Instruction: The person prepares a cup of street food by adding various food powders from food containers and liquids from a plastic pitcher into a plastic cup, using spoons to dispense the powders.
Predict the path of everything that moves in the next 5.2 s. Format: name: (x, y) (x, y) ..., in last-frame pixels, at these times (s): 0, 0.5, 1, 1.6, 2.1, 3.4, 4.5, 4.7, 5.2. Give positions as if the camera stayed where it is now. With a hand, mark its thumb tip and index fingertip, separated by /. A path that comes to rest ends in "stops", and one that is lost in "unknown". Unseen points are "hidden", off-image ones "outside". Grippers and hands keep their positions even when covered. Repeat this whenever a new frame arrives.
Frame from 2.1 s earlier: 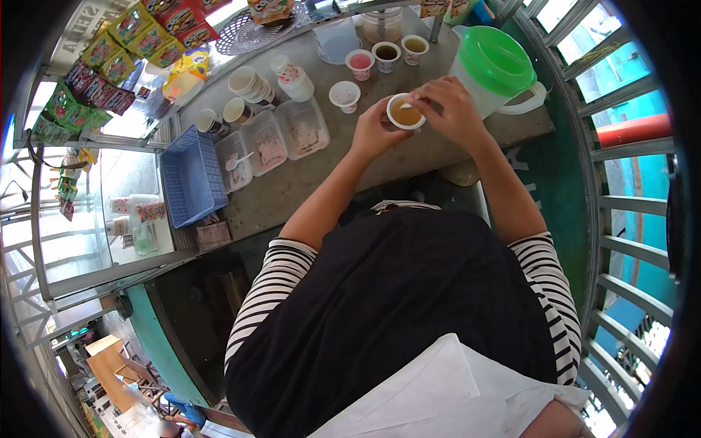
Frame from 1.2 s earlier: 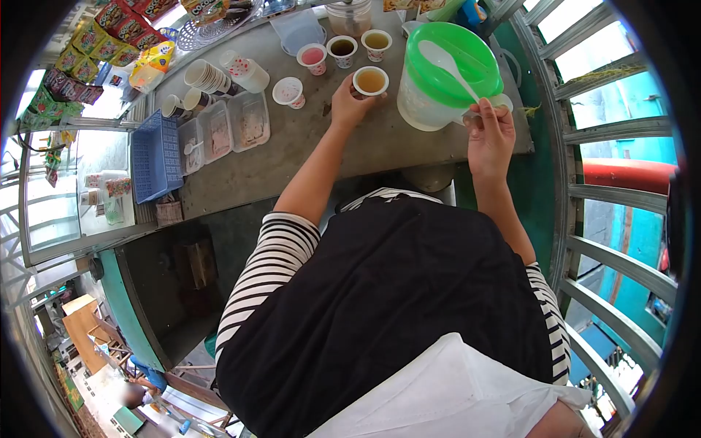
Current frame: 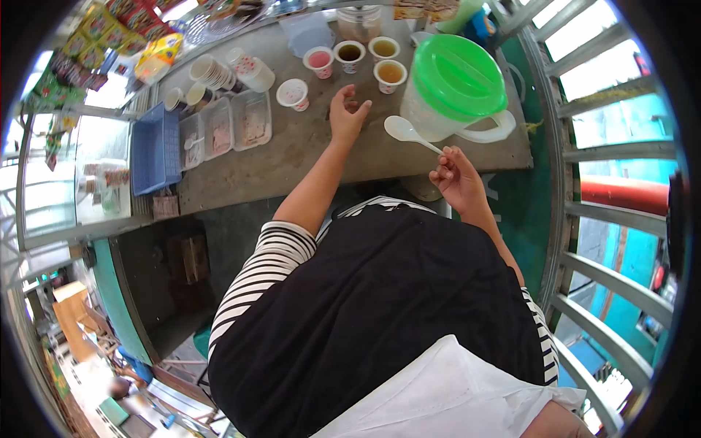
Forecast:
white plastic spoon: (416, 137) (338, 121) (263, 148) (198, 159) (171, 176) stops
plastic cup with pink mixture: (292, 95) (293, 105) (259, 152) (211, 170) (185, 179) stops
white plastic powder spoon: (193, 142) (193, 142) (193, 142) (193, 142) (191, 143) (195, 140) (180, 163) (177, 169) (171, 169)
left hand: (371, 106)/(352, 88) (304, 117)/(292, 117) (256, 168)/(246, 129) (214, 182)/(202, 159) (189, 179)/(176, 174) (193, 186)/(178, 178) stops
right hand: (453, 148)/(452, 154) (373, 123)/(379, 128) (267, 139)/(279, 139) (240, 135)/(242, 129) (197, 144)/(201, 134) (189, 125)/(188, 124) (181, 149)/(181, 146) (176, 154)/(177, 150) (171, 153)/(172, 152)

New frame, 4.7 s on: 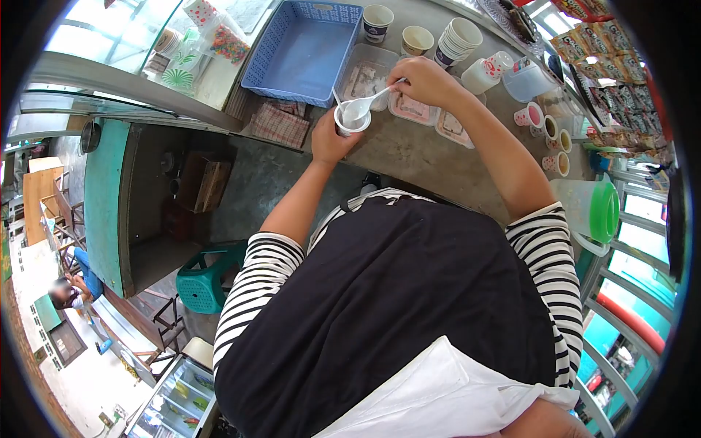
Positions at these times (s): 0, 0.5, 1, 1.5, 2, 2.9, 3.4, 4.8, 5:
white plastic spoon: (337, 100) (336, 104) (336, 105) (327, 104) (334, 101) (335, 103) (334, 103) (500, 165) (497, 170)
plastic cup with pink mixture: (352, 119) (352, 120) (349, 117) (342, 117) (348, 116) (348, 117) (347, 117) (503, 180) (503, 182)
white plastic powder spoon: (369, 101) (370, 97) (383, 74) (381, 92) (380, 76) (382, 91) (373, 85) stops
plastic pitcher with green lid: (589, 208) (589, 208) (589, 208) (589, 208) (589, 208) (589, 208) (589, 208) (582, 195) (582, 204)
left hand: (361, 130)/(347, 107) (362, 130)/(346, 107) (359, 129)/(341, 107) (355, 126)/(334, 108) (357, 129)/(340, 107) (358, 129)/(341, 106) (360, 127)/(342, 107) (503, 196)/(500, 173) (503, 196)/(499, 174)
right hand: (395, 89)/(393, 83) (398, 85)/(395, 83) (409, 73)/(410, 71) (401, 89)/(399, 87) (406, 79)/(405, 76) (406, 97)/(405, 92) (472, 120)/(472, 105) (611, 215)/(607, 201) (612, 213)/(607, 194)

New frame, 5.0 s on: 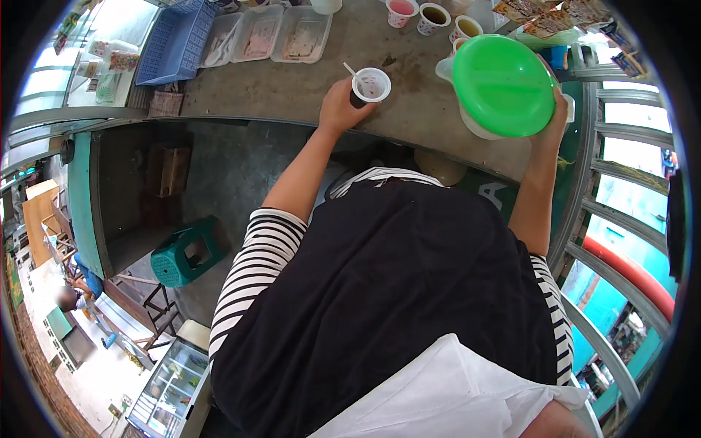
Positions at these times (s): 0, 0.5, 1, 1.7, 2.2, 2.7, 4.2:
white plastic spoon: (355, 74) (363, 96) hidden hidden (361, 98) (368, 103) (385, 105)
plastic pitcher with green lid: (502, 88) (439, 83) (431, 86) (439, 87) (442, 89) (439, 85) (466, 86)
right hand: (554, 86)/(539, 63) (469, 59)/(457, 40) (439, 63)/(433, 42) (441, 66)/(438, 41) (443, 69)/(439, 42) (442, 59)/(438, 34) (503, 63)/(493, 58)

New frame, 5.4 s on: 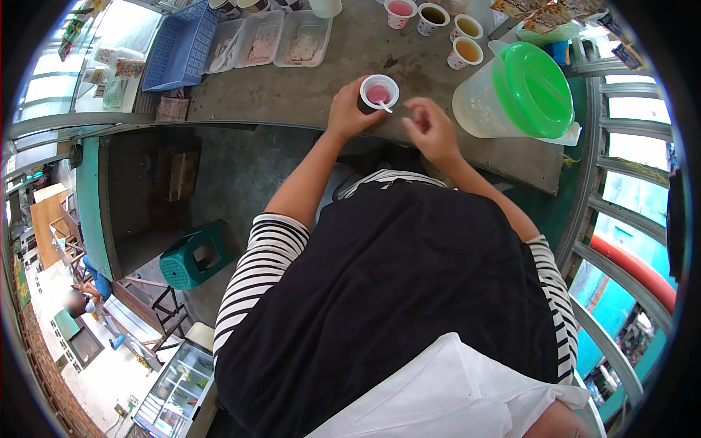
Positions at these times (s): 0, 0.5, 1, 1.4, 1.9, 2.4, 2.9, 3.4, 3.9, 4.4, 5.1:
white plastic spoon: (383, 106) (349, 66) (322, 34) (280, 28) (222, 48) (191, 51) (208, 43) (196, 65) (211, 62) (197, 68) (234, 66)
plastic cup with pink mixture: (378, 93) (348, 78) (321, 52) (260, 43) (220, 48) (213, 58) (207, 59) (211, 65) (208, 69) (206, 70) (231, 74)
left hand: (385, 110)/(371, 78) (365, 91)/(342, 64) (331, 71)/(313, 32) (272, 58)/(256, 24) (227, 65)/(217, 31) (217, 75)/(210, 40) (212, 75)/(205, 43) (214, 81)/(212, 49) (212, 83)/(208, 53) (208, 86)/(206, 54) (233, 89)/(231, 61)
right hand: (410, 118)/(414, 103) (368, 66)/(350, 60) (329, 27)/(320, 23) (295, 15)/(297, 13) (237, 45)/(221, 44) (190, 49)/(192, 44) (215, 33)/(216, 29) (200, 58)/(196, 55) (218, 52)/(217, 51) (211, 64)/(200, 62) (240, 56)/(241, 56)

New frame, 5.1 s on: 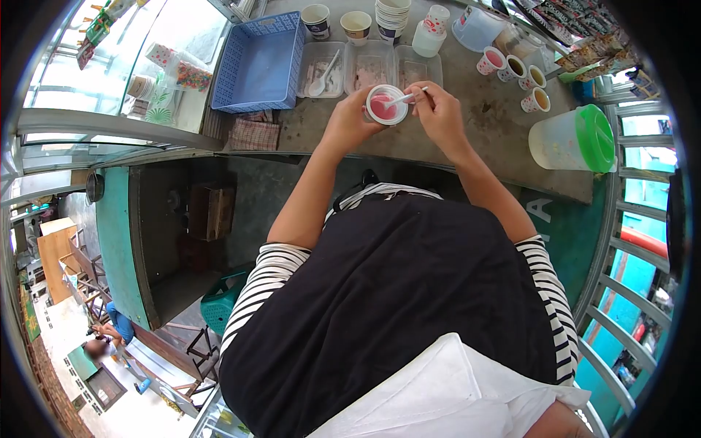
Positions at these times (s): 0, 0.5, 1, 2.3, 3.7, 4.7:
white plastic spoon: (401, 99) (400, 97) (401, 92) (399, 82) (429, 96) (528, 109)
plastic cup with pink mixture: (386, 105) (385, 99) (388, 97) (376, 92) (418, 103) (510, 113)
left hand: (391, 121)/(383, 90) (389, 117)/(381, 82) (391, 115)/(384, 80) (381, 111)/(367, 74) (419, 120)/(419, 87) (514, 128)/(512, 97)
right hand: (413, 90)/(407, 89) (415, 91)/(411, 89) (416, 85)/(411, 83) (418, 74)/(413, 73) (430, 92)/(430, 88) (538, 111)/(533, 105)

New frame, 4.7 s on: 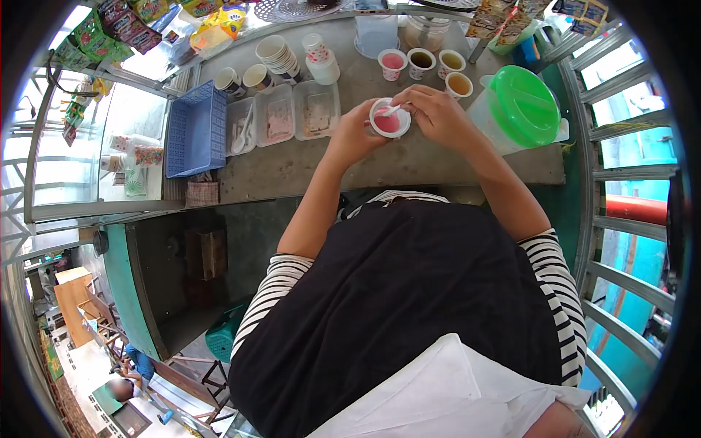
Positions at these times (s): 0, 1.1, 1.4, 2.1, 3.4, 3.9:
white plastic spoon: (392, 109) (371, 107) (355, 108) (304, 99) (250, 81) (231, 107)
plastic cup with pink mixture: (388, 119) (362, 118) (348, 119) (293, 107) (232, 96) (241, 104)
left hand: (395, 135)/(386, 101) (371, 136)/(358, 103) (354, 137)/(347, 102) (300, 121)/(291, 92) (243, 110)/(225, 80) (248, 120)/(236, 87)
right hand: (408, 106)/(398, 102) (384, 97)/(382, 95) (366, 96)/(364, 92) (316, 95)/(315, 90) (266, 64)/(269, 58) (247, 99)/(238, 99)

